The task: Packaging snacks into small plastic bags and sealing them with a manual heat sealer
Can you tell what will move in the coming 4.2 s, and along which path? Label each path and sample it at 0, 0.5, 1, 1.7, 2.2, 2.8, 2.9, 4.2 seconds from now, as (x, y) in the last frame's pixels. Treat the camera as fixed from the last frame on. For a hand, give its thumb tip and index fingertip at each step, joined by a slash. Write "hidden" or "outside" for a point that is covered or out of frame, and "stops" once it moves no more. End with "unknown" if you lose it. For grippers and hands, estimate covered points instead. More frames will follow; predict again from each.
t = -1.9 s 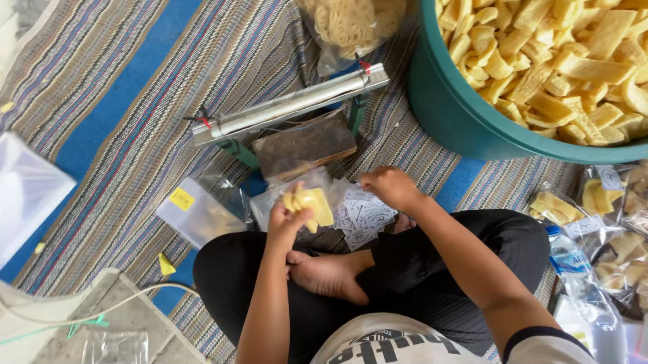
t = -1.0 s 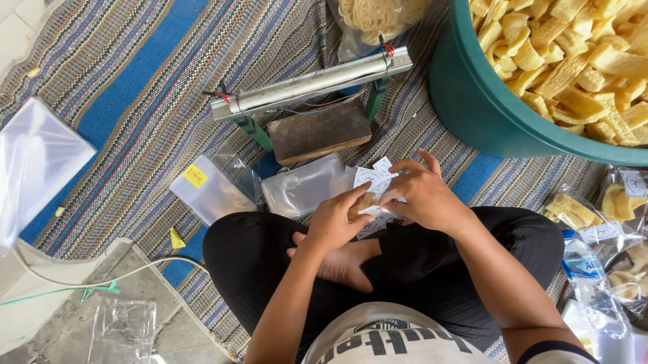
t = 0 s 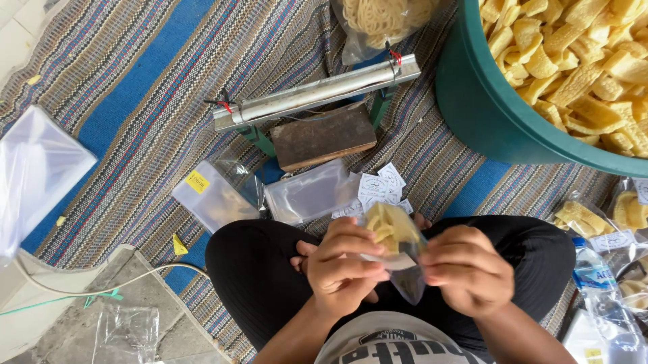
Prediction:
small clear bag of yellow crackers: (393, 243) (392, 221) (394, 217) (371, 218) (381, 225) (388, 228) (388, 231) (360, 157)
white printed paper label: (393, 262) (388, 230) (390, 228) (364, 228) (374, 230) (387, 233) (387, 234) (355, 149)
left hand: (390, 270)/(380, 269) (363, 223)/(381, 213) (374, 232)/(373, 223) (349, 215)/(348, 198) (365, 228)/(361, 222) (370, 221)/(366, 218) (366, 222)/(373, 223) (324, 129)/(323, 131)
right hand: (438, 280)/(427, 273) (428, 206)/(413, 212) (429, 219)/(426, 216) (420, 208)/(418, 184) (397, 227)/(396, 227) (426, 212)/(423, 217) (424, 210)/(421, 216) (387, 112)/(387, 118)

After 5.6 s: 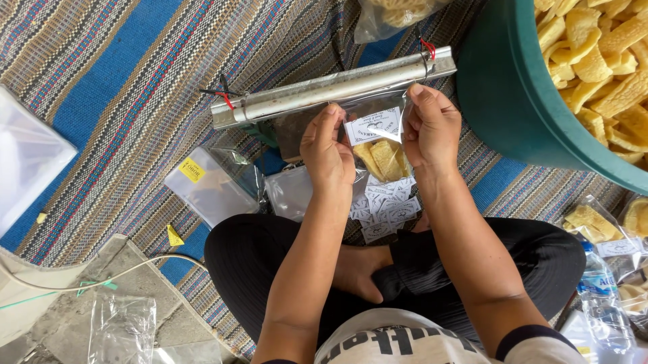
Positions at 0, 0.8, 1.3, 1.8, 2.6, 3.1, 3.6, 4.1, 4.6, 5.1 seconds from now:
small clear bag of yellow crackers: (377, 140) (392, 193) (397, 228) hidden hidden hidden hidden hidden hidden hidden
small clear plastic bag: hidden hidden hidden (320, 184) (385, 190) (431, 261) (443, 265) (436, 271) (429, 234) (423, 221)
white printed paper label: (373, 126) (391, 185) (400, 208) hidden hidden hidden hidden hidden hidden hidden
long yellow crackers: hidden hidden outside outside outside outside outside outside (473, 203) (437, 211)
left hand: (336, 109)/(333, 109) (370, 202)/(371, 210) (412, 233)/(379, 179) (342, 204)/(336, 182) (365, 205)/(370, 202) (431, 242)/(428, 225) (419, 255)/(417, 260) (412, 253)/(412, 254) (431, 235)/(428, 236) (424, 244)/(422, 241)
right hand: (413, 87)/(410, 93) (426, 164)/(414, 169) (398, 256)/(419, 196) unknown

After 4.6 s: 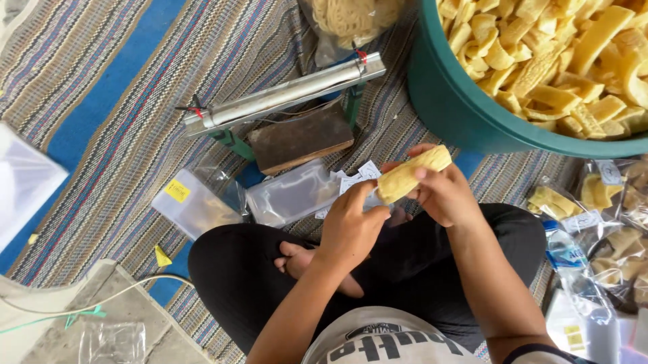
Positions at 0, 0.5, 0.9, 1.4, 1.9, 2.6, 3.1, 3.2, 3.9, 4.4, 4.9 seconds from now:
small clear plastic bag: (385, 210) (379, 200) (375, 210) (386, 223) (385, 229) (374, 220) (374, 211) (371, 209) (373, 233) (370, 223) (376, 220)
long yellow crackers: (413, 173) (386, 187) (376, 210) (391, 228) (381, 231) (370, 226) (363, 217) (362, 214) (363, 244) (358, 241) (361, 229)
flat yellow cracker: hidden hidden hidden hidden hidden (592, 53) (390, 194) (385, 191) (387, 236) (382, 229) (378, 228)
left hand: (388, 211)/(384, 212) (383, 221)/(381, 219) (384, 227)/(385, 225) (384, 234)/(383, 230) (386, 243)/(385, 199) (373, 242)/(367, 196) (371, 233)/(367, 188) (370, 230)/(365, 188) (372, 241)/(375, 210) (370, 244)/(363, 197) (376, 247)/(371, 192)
right hand: (417, 174)/(411, 153) (378, 206)/(382, 158) (376, 248)/(374, 213) (381, 256)/(374, 227) (402, 220)/(411, 204) (586, 77)/(610, 62) (391, 198)/(382, 170) (383, 195)/(381, 175) (404, 216)/(402, 202) (564, 40)/(578, 23) (402, 216)/(384, 186)

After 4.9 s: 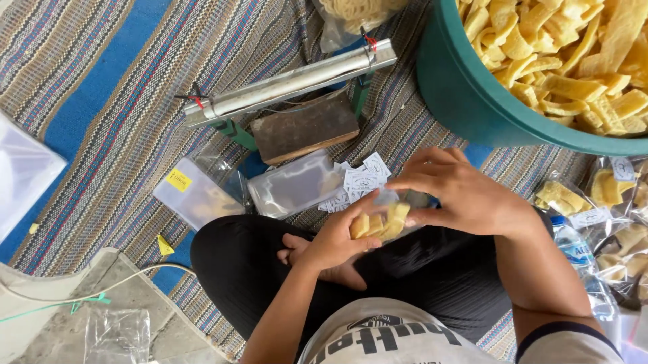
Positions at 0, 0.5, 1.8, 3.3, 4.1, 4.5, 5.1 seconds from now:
small clear plastic bag: (381, 217) (300, 184) (367, 215) (367, 217) (345, 191) (367, 213) (366, 209)
long yellow crackers: (364, 225) (293, 195) (350, 218) (367, 212) (344, 189) (366, 211) (363, 210)
flat yellow cracker: (383, 224) (313, 188) hidden hidden hidden hidden hidden
small yellow cracker: (398, 215) (299, 176) hidden hidden hidden hidden hidden
left hand: (379, 244)/(376, 187) (310, 201)/(281, 166) (362, 230)/(361, 181) (345, 229)/(355, 212) (331, 189)/(332, 183) (351, 241)/(349, 240) (335, 209)/(350, 204)
right hand: (408, 215)/(391, 183) (368, 189)/(366, 168) (377, 214)/(370, 212) (391, 224)/(387, 217) (364, 185)/(360, 186) (409, 239)/(410, 243) (398, 186)/(387, 196)

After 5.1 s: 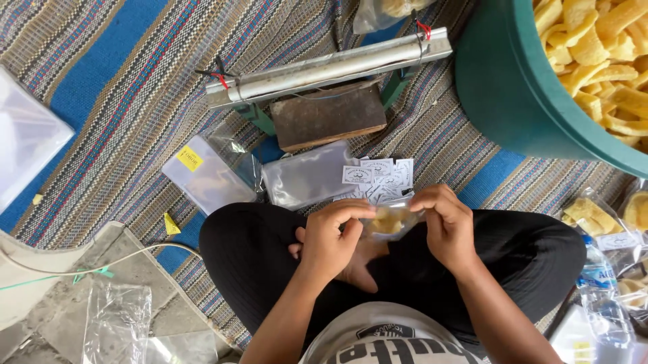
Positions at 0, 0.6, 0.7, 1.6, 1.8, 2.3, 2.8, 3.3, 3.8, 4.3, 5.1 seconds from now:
small clear plastic bag: (390, 219) (378, 178) (379, 172) (374, 129) (371, 127) (371, 125) (372, 126) (375, 186) (399, 221) hidden hidden
white printed paper label: hidden (377, 190) (377, 185) (375, 137) (373, 135) (373, 133) (373, 132) (398, 178) (400, 251) hidden hidden
long yellow crackers: (387, 220) (375, 176) (379, 171) (369, 150) (366, 150) (367, 147) (367, 148) (362, 190) (387, 223) hidden hidden
left hand: (357, 216)/(374, 213) (352, 193)/(357, 191) (356, 186)/(352, 185) (334, 97)/(332, 100) (331, 95)/(329, 99) (331, 93)/(329, 95) (331, 95)/(329, 96) (353, 200)/(349, 205) (418, 240)/(390, 184) (325, 202)/(313, 169) (315, 192)/(307, 185)
right hand: (426, 197)/(413, 207) (402, 188)/(400, 188) (402, 172)/(402, 173) (406, 79)/(405, 85) (406, 78)/(405, 83) (406, 74)/(405, 81) (407, 75)/(404, 82) (435, 159)/(425, 157) (415, 249)/(409, 195) outside (404, 230)/(394, 202)

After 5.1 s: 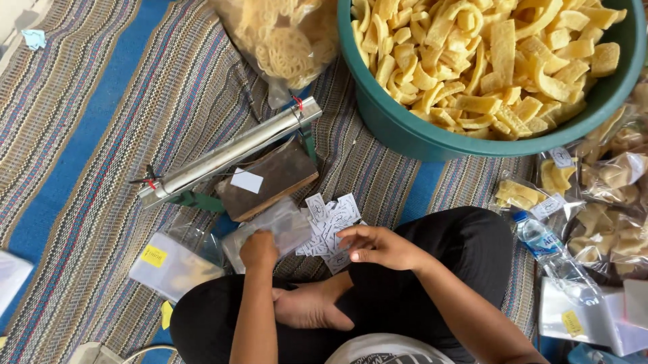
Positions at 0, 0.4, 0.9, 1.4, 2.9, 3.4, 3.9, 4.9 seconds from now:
small clear plastic bag: (268, 233) (271, 231) (367, 291) (383, 289) (360, 280) (360, 264) (356, 248) (362, 250)
curved yellow crackers: hidden hidden hidden hidden (529, 44) (372, 212) (356, 234) (363, 260)
left hand: (278, 249)/(270, 246) (269, 247)/(263, 237) (353, 249)/(356, 237) (381, 271)/(373, 255) (338, 264)/(328, 265) (354, 250)/(355, 248) (350, 255)/(349, 253) (365, 290)/(361, 252)
right hand: (351, 259)/(338, 236) (352, 260)/(342, 233) (364, 259)/(352, 229) (388, 259)/(395, 262) (513, 33)/(534, 30) (393, 218)/(392, 171) (368, 235)/(355, 224) (495, 109)/(540, 65)

